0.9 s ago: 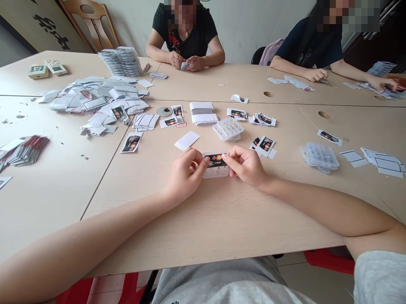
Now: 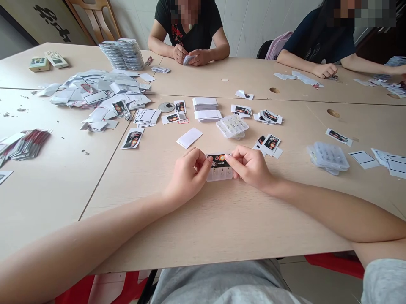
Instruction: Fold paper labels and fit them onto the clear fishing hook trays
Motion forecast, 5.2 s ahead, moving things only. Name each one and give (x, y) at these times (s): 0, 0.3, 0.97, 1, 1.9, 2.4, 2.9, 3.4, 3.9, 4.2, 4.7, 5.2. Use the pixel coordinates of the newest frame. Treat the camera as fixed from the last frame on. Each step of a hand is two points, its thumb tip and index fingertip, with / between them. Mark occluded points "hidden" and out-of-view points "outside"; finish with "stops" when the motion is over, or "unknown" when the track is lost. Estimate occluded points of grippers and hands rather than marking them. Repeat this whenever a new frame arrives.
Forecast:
clear fishing hook tray with black label: (219, 167) (220, 167) (220, 168) (220, 167) (219, 168) (220, 167) (227, 160) (216, 172) (219, 164) (220, 167) (218, 163) (219, 170)
left hand: (211, 160)/(204, 169) (210, 160)/(203, 169) (211, 160)/(204, 170) (211, 160)/(204, 170) (210, 160)/(203, 169) (211, 160)/(204, 169) (202, 164)/(202, 163) (217, 155)/(211, 170) (213, 153)/(215, 163) (216, 158)/(219, 165) (215, 154)/(219, 162) (217, 159)/(215, 166)
right hand: (226, 158)/(234, 166) (226, 157)/(236, 165) (225, 157)/(237, 166) (226, 157)/(237, 166) (226, 158)/(237, 166) (227, 157)/(238, 167) (234, 150)/(253, 164) (226, 161)/(246, 174) (229, 155)/(243, 172) (235, 157)/(242, 176) (220, 165)/(214, 159) (228, 155)/(228, 173)

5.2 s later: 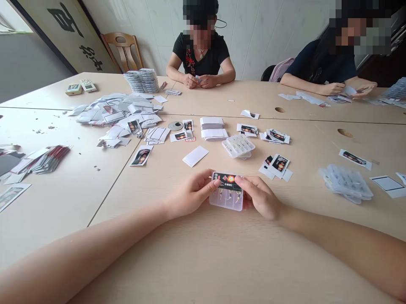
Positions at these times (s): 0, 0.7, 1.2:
clear fishing hook tray with black label: (226, 192) (226, 205) (237, 143)
left hand: (224, 181)/(223, 187) (225, 186)/(211, 201) (213, 176)/(217, 188)
right hand: (236, 177)/(236, 196) (233, 181)/(245, 201) (248, 131)/(253, 145)

